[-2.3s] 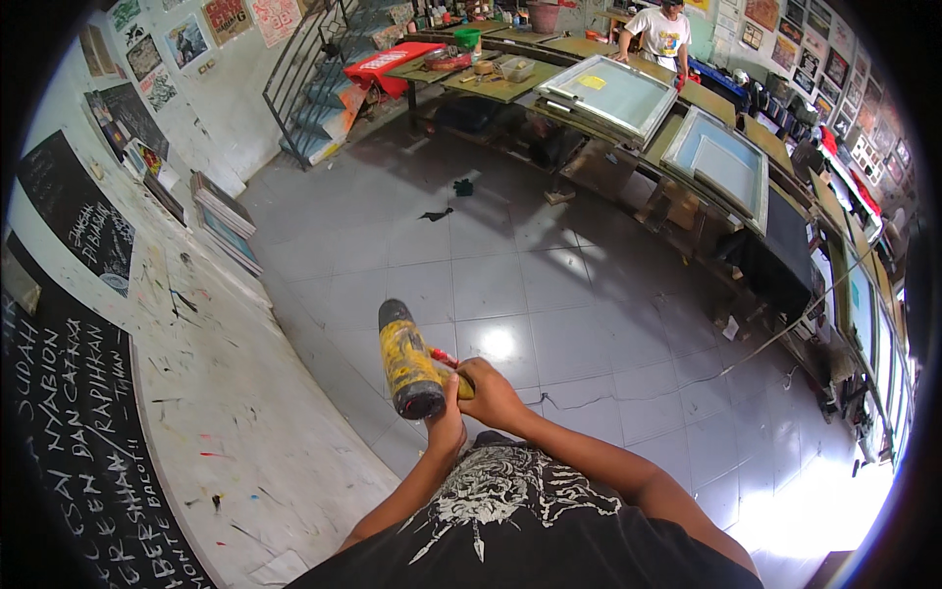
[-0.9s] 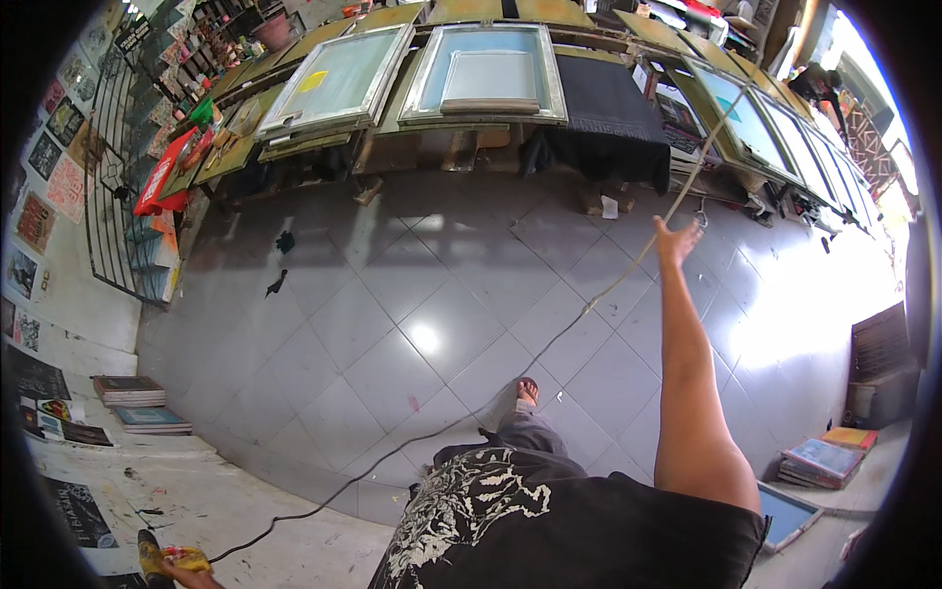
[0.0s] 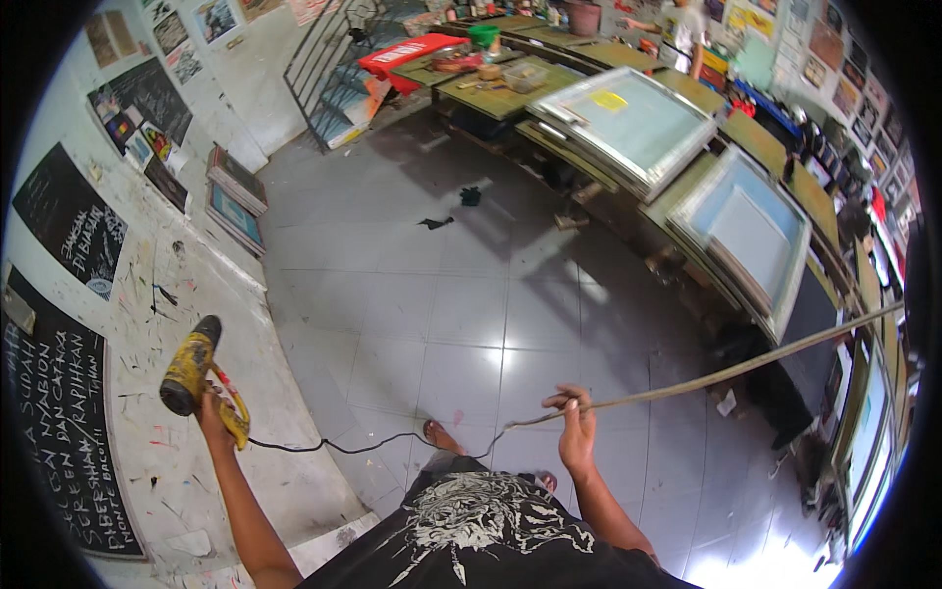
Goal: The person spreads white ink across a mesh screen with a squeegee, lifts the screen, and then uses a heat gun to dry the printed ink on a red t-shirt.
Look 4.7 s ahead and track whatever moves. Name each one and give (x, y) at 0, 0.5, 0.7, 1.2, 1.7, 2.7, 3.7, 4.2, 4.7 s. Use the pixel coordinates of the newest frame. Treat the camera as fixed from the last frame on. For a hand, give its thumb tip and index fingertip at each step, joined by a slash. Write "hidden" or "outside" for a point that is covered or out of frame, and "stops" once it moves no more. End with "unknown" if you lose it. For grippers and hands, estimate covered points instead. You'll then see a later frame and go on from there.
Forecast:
yellow heat gun: (196, 371) (199, 283) (203, 232) (212, 164) (247, 100) (346, 38) (360, 42) (365, 41) (370, 40)
long power cord: (508, 426) (309, 281) (290, 242) (311, 134) (354, 168) (352, 123) (368, 131) (367, 102) (368, 99)
left hand: (210, 390)/(210, 383) (212, 302)/(214, 298) (206, 253)/(210, 249) (213, 177)/(216, 176) (247, 107)/(250, 106) (341, 40)/(345, 43) (354, 44)/(357, 46) (358, 43)/(362, 45) (363, 41)/(366, 44)
right hand: (575, 398)/(565, 386) (237, 150)/(226, 189) (241, 88)/(231, 116) (267, 46)/(267, 52) (387, 38)/(401, 37) (380, 24)/(381, 25) (414, 14)/(426, 16) (400, 3)/(406, 6) (397, 3)/(404, 6)

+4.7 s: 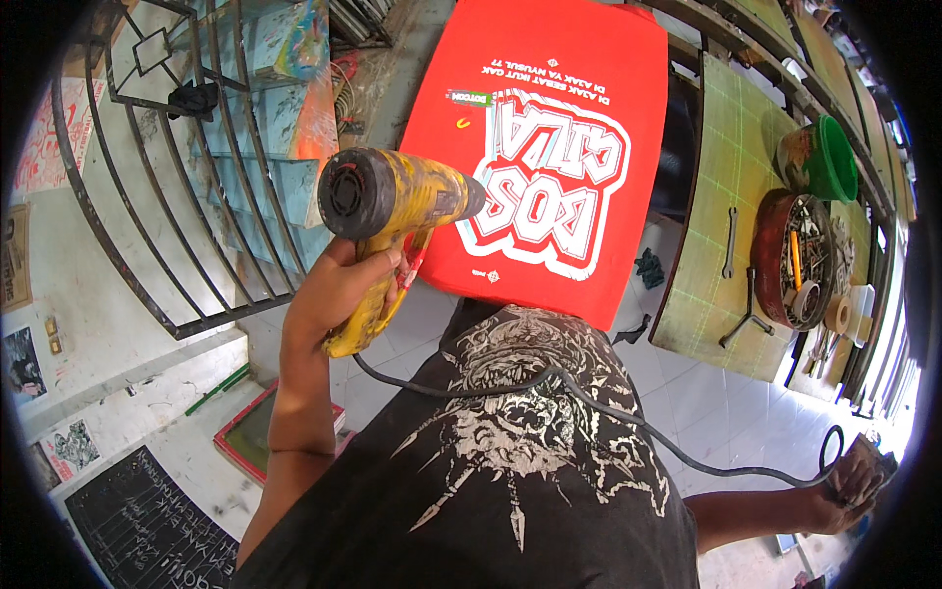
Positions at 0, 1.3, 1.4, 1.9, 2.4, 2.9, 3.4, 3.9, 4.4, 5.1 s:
yellow heat gun: (397, 206) (449, 258) (457, 255) (501, 266) (536, 269) (551, 248) (560, 230) (572, 201) (588, 174) (621, 109)
long power cord: (606, 411) (621, 430) (622, 433) (635, 439) (642, 437) (648, 435) (650, 429) (655, 422) (663, 417) (673, 390)
left hand: (391, 255)/(400, 243) (447, 310)/(449, 297) (454, 309)/(456, 296) (497, 327)/(501, 305) (531, 327)/(530, 311) (542, 307)/(548, 293) (557, 287)/(558, 266) (569, 256)/(568, 228) (582, 229)/(580, 212) (622, 147)/(607, 146)

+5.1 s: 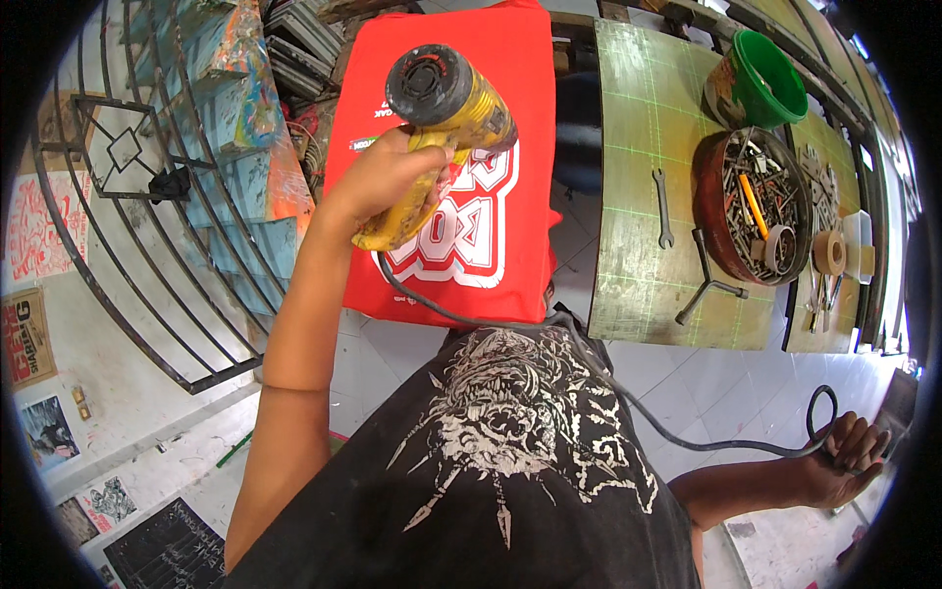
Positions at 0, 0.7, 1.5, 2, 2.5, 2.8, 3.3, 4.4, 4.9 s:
yellow heat gun: (449, 118) (396, 98) (309, 120) (325, 129) (318, 141) (319, 138) (325, 140) (321, 172) (314, 157)
long power cord: (611, 383) (576, 354) (545, 333) (543, 341) (544, 356) (540, 349) (545, 361) (544, 378) (545, 360)
left hand: (453, 154)/(453, 156) (401, 116)/(390, 136) (314, 136)/(317, 148) (324, 148)/(329, 157) (323, 162)/(328, 169) (322, 157)/(327, 162) (328, 160)/(334, 166) (322, 199)/(329, 205) (315, 179)/(324, 185)

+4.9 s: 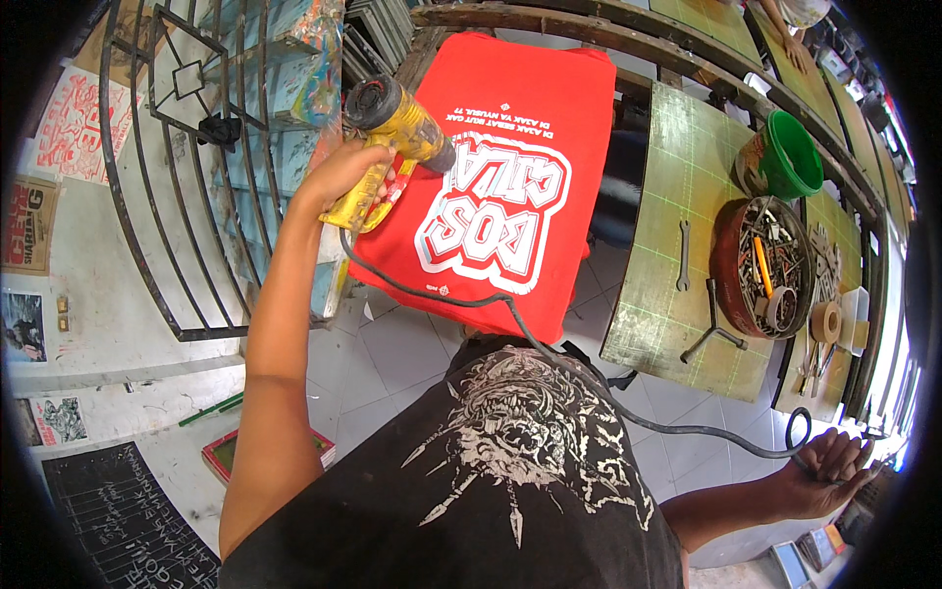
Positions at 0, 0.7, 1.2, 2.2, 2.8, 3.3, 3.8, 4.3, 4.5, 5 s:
yellow heat gun: (395, 133) (419, 104) (439, 101) (535, 112) (444, 117) (421, 123) (474, 131) (434, 150) stops
long power cord: (562, 367) (576, 350) (581, 354) (602, 377) (579, 382) (570, 382) (580, 390) (567, 396) stops
left hand: (391, 152)/(394, 161) (420, 118)/(419, 131) (440, 118)/(442, 125) (539, 139)/(532, 152) (444, 136)/(443, 149) (419, 144)/(422, 151) (471, 159)/(466, 172) (429, 177)/(428, 188) (432, 174)/(431, 185) (435, 180)/(431, 193)
right hand: (863, 472)/(868, 438) (861, 475)/(865, 443) (854, 480)/(862, 447) (852, 500)/(860, 472) (853, 487)/(861, 457) (859, 478)/(866, 442) (852, 492)/(860, 458) (856, 477)/(863, 444) stops

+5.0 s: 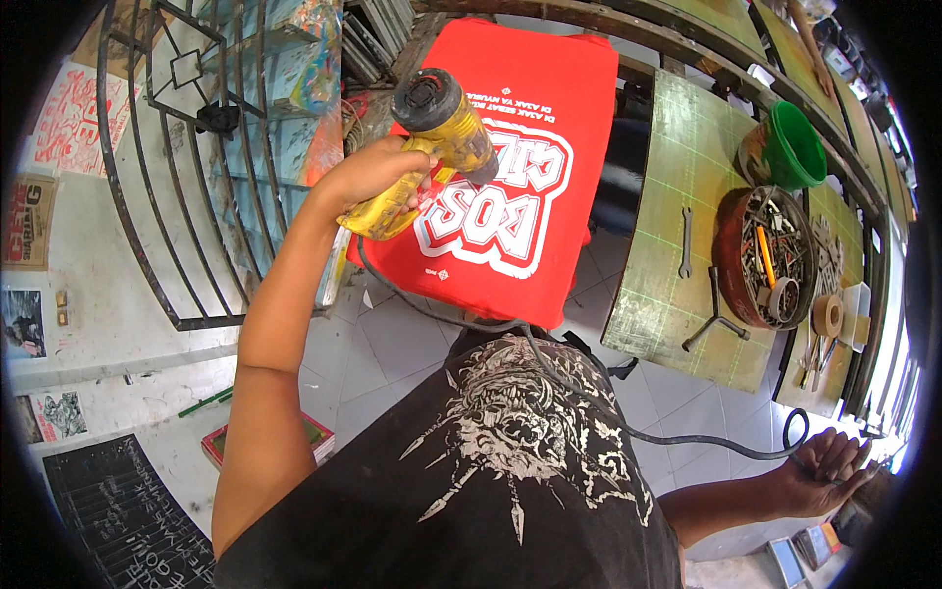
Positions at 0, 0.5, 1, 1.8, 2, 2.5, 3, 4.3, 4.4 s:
yellow heat gun: (440, 133) (418, 143) (382, 151) (369, 153) (370, 155) (374, 153) (391, 120) (429, 137) (425, 140)
long power cord: (567, 386) (564, 380) (549, 390) (546, 381) (543, 388) (546, 383) (557, 351) (566, 364) (566, 366)
left hand: (434, 161)/(430, 175) (411, 170)/(409, 183) (375, 176)/(377, 186) (363, 181)/(368, 188) (362, 183)/(368, 189) (366, 179)/(374, 182) (388, 139)/(388, 146) (421, 164)/(424, 168) (419, 167)/(422, 170)
right hand: (860, 473)/(866, 440) (866, 460)/(868, 435) (871, 455)/(874, 420) (867, 451)/(873, 419) stops

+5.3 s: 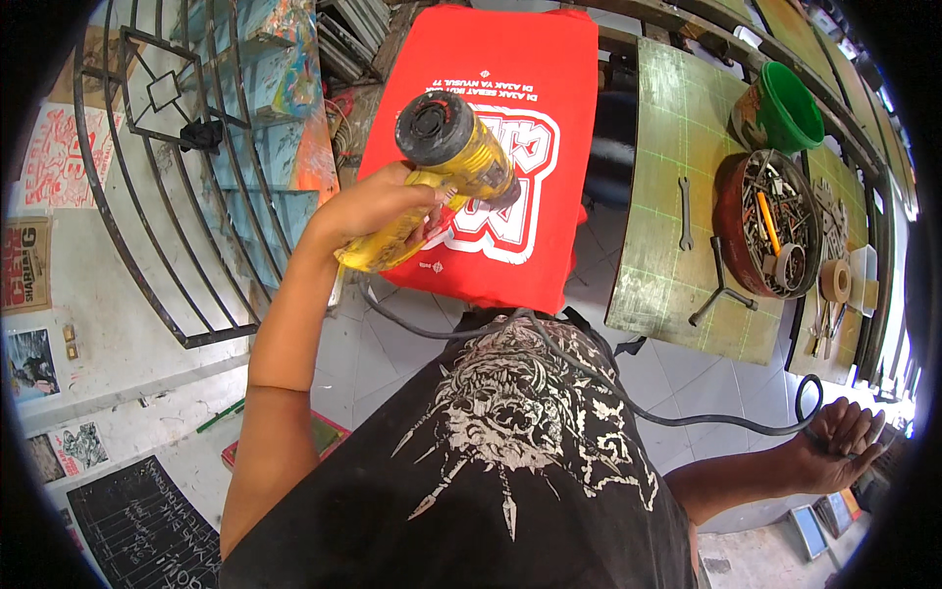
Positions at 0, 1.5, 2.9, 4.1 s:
yellow heat gun: (453, 159) (398, 214) (409, 225) (396, 230)
long power cord: (581, 370) (547, 396) (548, 391) (567, 385)
left hand: (444, 194)/(442, 204) (381, 257)/(396, 241) (387, 270)/(398, 256) (381, 275)/(392, 260)
right hand: (867, 449)/(875, 414) (850, 515)/(852, 494) (858, 494)/(858, 467) (868, 442)/(865, 407)

